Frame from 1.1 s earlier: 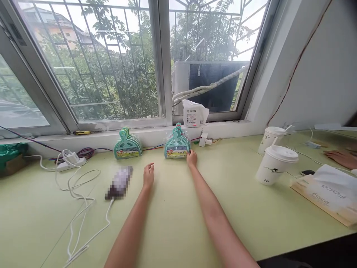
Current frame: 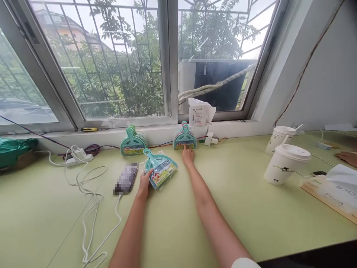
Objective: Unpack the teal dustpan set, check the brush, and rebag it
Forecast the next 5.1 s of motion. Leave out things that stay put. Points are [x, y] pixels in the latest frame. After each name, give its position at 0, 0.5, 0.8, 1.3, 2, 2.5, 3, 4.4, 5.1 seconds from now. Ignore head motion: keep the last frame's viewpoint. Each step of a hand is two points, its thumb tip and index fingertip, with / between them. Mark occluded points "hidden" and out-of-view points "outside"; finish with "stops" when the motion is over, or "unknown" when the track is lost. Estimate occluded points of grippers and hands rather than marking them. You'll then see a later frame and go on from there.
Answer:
teal dustpan: [161, 168] [160, 169] [160, 168] [165, 170] [176, 168] [178, 176] [189, 167] [179, 181] [169, 185]
small teal brush with blue bristles: [160, 166] [158, 167] [159, 165] [164, 167] [174, 168] [175, 174] [188, 165] [177, 185] [211, 184]
colorful paper label card: [164, 175] [164, 176] [164, 173] [169, 176] [184, 178] [185, 184] [194, 174] [259, 183] [259, 183]
clear plastic bag: [161, 170] [161, 171] [162, 169] [164, 171] [170, 167] [161, 164] [123, 174] stops
left hand: [153, 169]/[153, 167] [153, 169]/[153, 168] [151, 168]/[153, 167] [157, 171]/[159, 168] [163, 177]/[169, 176] [148, 170]/[154, 169] [125, 178]/[111, 177] [171, 178]/[172, 172] [153, 179]/[152, 185]
right hand: [183, 151]/[185, 144] [184, 147]/[185, 141] [182, 146]/[183, 140] [174, 184]/[176, 187] [185, 175]/[190, 168] [186, 178]/[189, 173] [195, 172]/[198, 170] [186, 174]/[183, 173] [205, 174]/[207, 173]

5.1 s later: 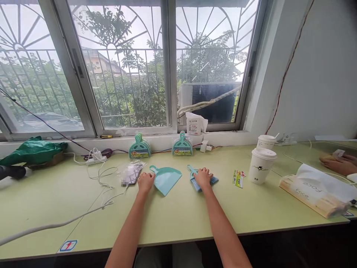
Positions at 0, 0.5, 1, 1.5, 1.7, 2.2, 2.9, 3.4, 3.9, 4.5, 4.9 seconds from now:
teal dustpan: [166, 179] [182, 181] [186, 181] [185, 182] [185, 177] [163, 167] [161, 168] [161, 167] [168, 170] [173, 168] [178, 169]
small teal brush with blue bristles: [201, 180] [189, 179] [185, 181] [181, 185] [180, 180] [162, 167] [160, 168] [161, 167] [168, 170] [172, 167] [177, 167]
colorful paper label card: [239, 179] [239, 179] [239, 179] [239, 179] [239, 179] [233, 174] [186, 175] [182, 178] [179, 175] [176, 171] [180, 170]
left hand: [154, 173]/[153, 179] [171, 181]/[171, 186] [170, 182]/[174, 180] [171, 175]/[171, 167] [177, 174]/[177, 172] [161, 170]/[157, 166] [158, 167]/[155, 167] [159, 168]/[155, 166] [165, 169]/[163, 167] [171, 173]/[168, 166] [159, 166]/[156, 163]
right hand: [196, 172]/[198, 172] [185, 174]/[186, 174] [178, 179]/[179, 178] [177, 178]/[179, 177] [179, 169]/[179, 169] [221, 170]/[225, 165] [180, 176]/[179, 177] [178, 177]/[180, 176] unknown

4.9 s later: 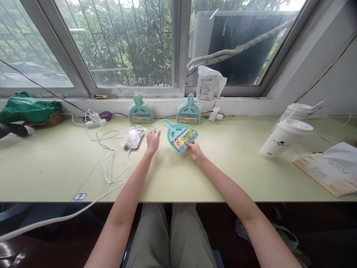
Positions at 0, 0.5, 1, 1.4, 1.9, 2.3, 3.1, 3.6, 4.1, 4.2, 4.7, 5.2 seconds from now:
teal dustpan: [181, 137] [187, 133] [193, 131] [189, 136] [190, 140] [184, 140] [184, 132] [187, 129] [188, 129] [191, 128] [176, 131] [173, 134]
small teal brush with blue bristles: [180, 136] [186, 132] [192, 130] [188, 135] [188, 139] [182, 140] [183, 131] [186, 128] [186, 127] [190, 127] [175, 130] [173, 132]
colorful paper label card: [184, 138] [190, 136] [196, 133] [192, 137] [194, 139] [188, 140] [188, 136] [190, 134] [190, 135] [195, 134] [179, 137] [175, 139]
clear plastic bag: [134, 137] [137, 133] [160, 134] [163, 137] [157, 136] [162, 133] [176, 121] [179, 124] [184, 126] [191, 128] [176, 134] [174, 136]
left hand: [160, 133]/[157, 130] [152, 132]/[154, 132] [151, 135]/[157, 137] [174, 139]/[174, 143] [159, 143]/[164, 136] [162, 141]/[167, 130] [170, 128]/[172, 128] [181, 134]/[181, 131] [184, 136]/[184, 133] [187, 137]/[186, 134] [171, 136]/[170, 134] [167, 136]/[167, 134]
right hand: [184, 142]/[185, 139] [189, 139]/[191, 137] [195, 136]/[197, 134] [193, 138]/[194, 136] [195, 142]/[195, 138] [189, 142]/[189, 139] [189, 137]/[190, 135] [189, 137]/[191, 135] [190, 136]/[192, 134] [192, 135]/[194, 133] [197, 141]/[196, 137] [191, 143]/[187, 141]

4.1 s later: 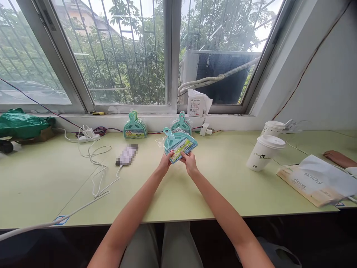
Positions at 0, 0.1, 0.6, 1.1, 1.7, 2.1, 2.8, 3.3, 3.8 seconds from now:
teal dustpan: [179, 144] [183, 144] [169, 147] [166, 150] [170, 151] [173, 152] [176, 151] [177, 150] [182, 144]
small teal brush with blue bristles: [178, 143] [181, 142] [168, 145] [166, 147] [169, 149] [173, 150] [175, 148] [176, 148] [182, 142]
colorful paper label card: [181, 150] [185, 150] [171, 153] [168, 154] [171, 155] [175, 156] [177, 157] [178, 156] [181, 150]
clear plastic bag: [175, 142] [181, 144] [168, 150] [166, 151] [170, 152] [173, 153] [176, 151] [177, 150] [182, 145]
left hand: [175, 151]/[176, 149] [178, 152]/[178, 149] [163, 151]/[163, 149] [160, 151]/[161, 149] [164, 155]/[164, 153] [168, 155]/[168, 152] [171, 157]/[172, 154] [172, 153]/[166, 148] [178, 167]/[177, 152]
right hand: [182, 151]/[183, 150] [183, 150]/[185, 148] [189, 156]/[188, 152] [183, 158]/[179, 156] [187, 152]/[185, 153] [186, 152]/[185, 147] [186, 152]/[186, 151] [186, 154]/[190, 150] [190, 153]/[191, 151]

